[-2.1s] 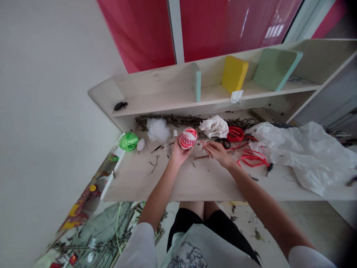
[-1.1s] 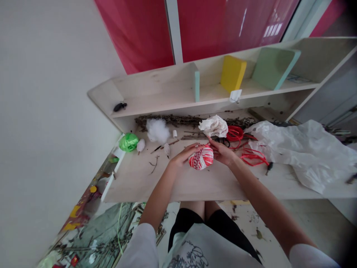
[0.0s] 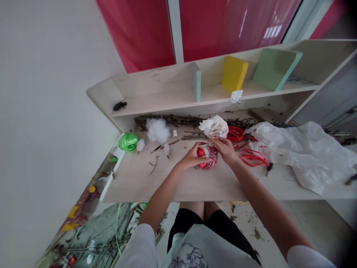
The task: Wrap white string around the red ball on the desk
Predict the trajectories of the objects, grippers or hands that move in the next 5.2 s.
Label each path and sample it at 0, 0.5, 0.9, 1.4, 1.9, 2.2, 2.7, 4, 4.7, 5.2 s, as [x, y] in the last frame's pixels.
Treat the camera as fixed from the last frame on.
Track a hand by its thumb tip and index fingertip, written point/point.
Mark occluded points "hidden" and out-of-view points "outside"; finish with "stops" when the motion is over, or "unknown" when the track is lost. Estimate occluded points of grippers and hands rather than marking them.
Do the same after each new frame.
red ball wrapped in white string: [206, 156] [197, 149] [204, 153] [194, 149] [193, 145] [193, 147] [204, 150] [202, 150] [187, 138] [187, 138]
left hand: [212, 160]/[207, 144] [202, 147]/[199, 140] [209, 163]/[206, 141] [203, 148]/[198, 140] [192, 137]/[191, 135] [201, 145]/[193, 137] [208, 159]/[207, 143] [204, 159]/[202, 138] [193, 138]/[186, 134] unknown
right hand: [210, 138]/[213, 143] [213, 137]/[212, 139] [211, 139]/[208, 142] [207, 145]/[205, 149] [205, 147]/[204, 151] [207, 144]/[206, 149] [218, 138]/[216, 143] [233, 128]/[233, 130] [213, 138]/[212, 142] [213, 137]/[213, 140]

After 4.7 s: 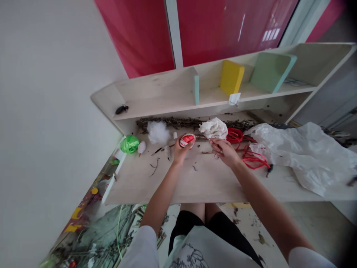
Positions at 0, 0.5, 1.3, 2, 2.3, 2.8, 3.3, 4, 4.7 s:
red ball wrapped in white string: [187, 141] [187, 140] [187, 140] [184, 139] [185, 139] [203, 161] [196, 148] [193, 142] [190, 141]
right hand: [212, 140]/[212, 144] [212, 139]/[212, 142] [213, 138]/[212, 142] [202, 147]/[202, 153] [202, 146]/[204, 154] [207, 142]/[211, 149] [209, 142]/[210, 148] [208, 143]/[209, 150] [218, 134]/[223, 140]

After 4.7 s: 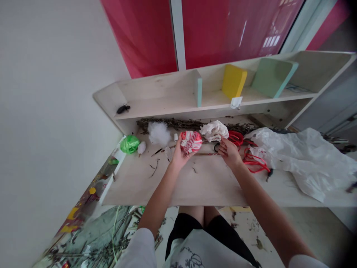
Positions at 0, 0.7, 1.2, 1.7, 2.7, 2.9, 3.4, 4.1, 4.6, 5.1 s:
red ball wrapped in white string: [191, 142] [176, 138] [175, 137] [181, 139] [192, 143] [191, 142] [196, 145] [199, 143] [192, 141] [193, 144]
left hand: [182, 135]/[189, 135] [166, 137]/[179, 135] [167, 138]/[176, 135] unknown
right hand: [219, 136]/[223, 142] [215, 142]/[219, 146] [217, 139]/[221, 146] [221, 138]/[224, 145] [202, 150]/[205, 156] [202, 150]/[204, 155] [201, 153]/[204, 159] [203, 150]/[206, 158] [203, 151]/[206, 158] [201, 152]/[204, 158]

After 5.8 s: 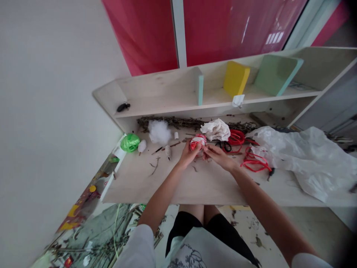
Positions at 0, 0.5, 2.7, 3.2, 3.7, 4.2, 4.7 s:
red ball wrapped in white string: [198, 144] [194, 142] [191, 141] [191, 141] [195, 148] [206, 161] [202, 155]
left hand: [202, 143]/[198, 139] [185, 135]/[194, 136] [181, 136]/[192, 136] [187, 140]/[197, 138] [194, 141]/[202, 145] [204, 152]/[204, 153] [208, 156]/[206, 148]
right hand: [203, 148]/[205, 154] [206, 146]/[209, 152] [211, 141]/[215, 147] [205, 145]/[207, 150] [207, 144]/[209, 150] [206, 147]/[209, 153] [210, 143]/[213, 150]

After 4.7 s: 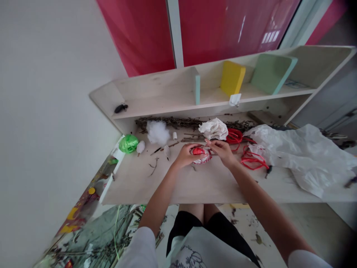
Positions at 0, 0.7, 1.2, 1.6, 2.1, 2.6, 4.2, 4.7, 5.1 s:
red ball wrapped in white string: [200, 154] [192, 144] [197, 145] [198, 145] [199, 147] [202, 148] [196, 148] [196, 151] [197, 151]
small bundle of white string: [167, 152] [167, 152] [167, 152] [167, 152] [167, 152] [167, 152] [167, 152] [166, 152] [174, 139]
left hand: [207, 156]/[204, 147] [188, 135]/[190, 136] [191, 137]/[194, 137] [196, 141]/[194, 136] [205, 152]/[202, 139] [203, 154]/[202, 137] [201, 145]/[200, 143] [197, 140]/[193, 149] unknown
right hand: [208, 142]/[211, 149] [210, 139]/[206, 144] [206, 141]/[203, 149] [207, 141]/[202, 146] [210, 138]/[206, 143] [208, 141]/[206, 140] [185, 146]/[185, 140] [170, 158]/[172, 157] [173, 136]/[173, 135]

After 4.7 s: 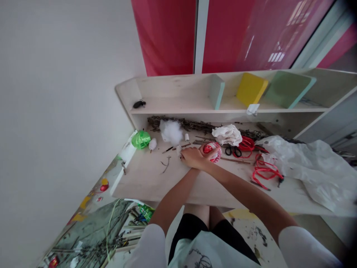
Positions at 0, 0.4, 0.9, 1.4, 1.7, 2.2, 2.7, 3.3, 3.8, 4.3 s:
red ball wrapped in white string: [211, 153] [211, 153] [212, 153] [211, 150] [211, 148] [215, 154] [215, 152] [214, 153] [216, 154] [219, 155]
small bundle of white string: [179, 151] [189, 139] [202, 135] [204, 134] [206, 135] [212, 143] [212, 141] [210, 143] [214, 146] [220, 149]
right hand: [183, 157]/[184, 157] [190, 136]/[189, 135] [203, 127]/[199, 126] [215, 132]/[213, 131] [219, 137]/[216, 136] [218, 141]/[213, 141] [224, 138]/[219, 136] [220, 144]/[218, 142] [221, 144]/[218, 144] [225, 137]/[222, 139]

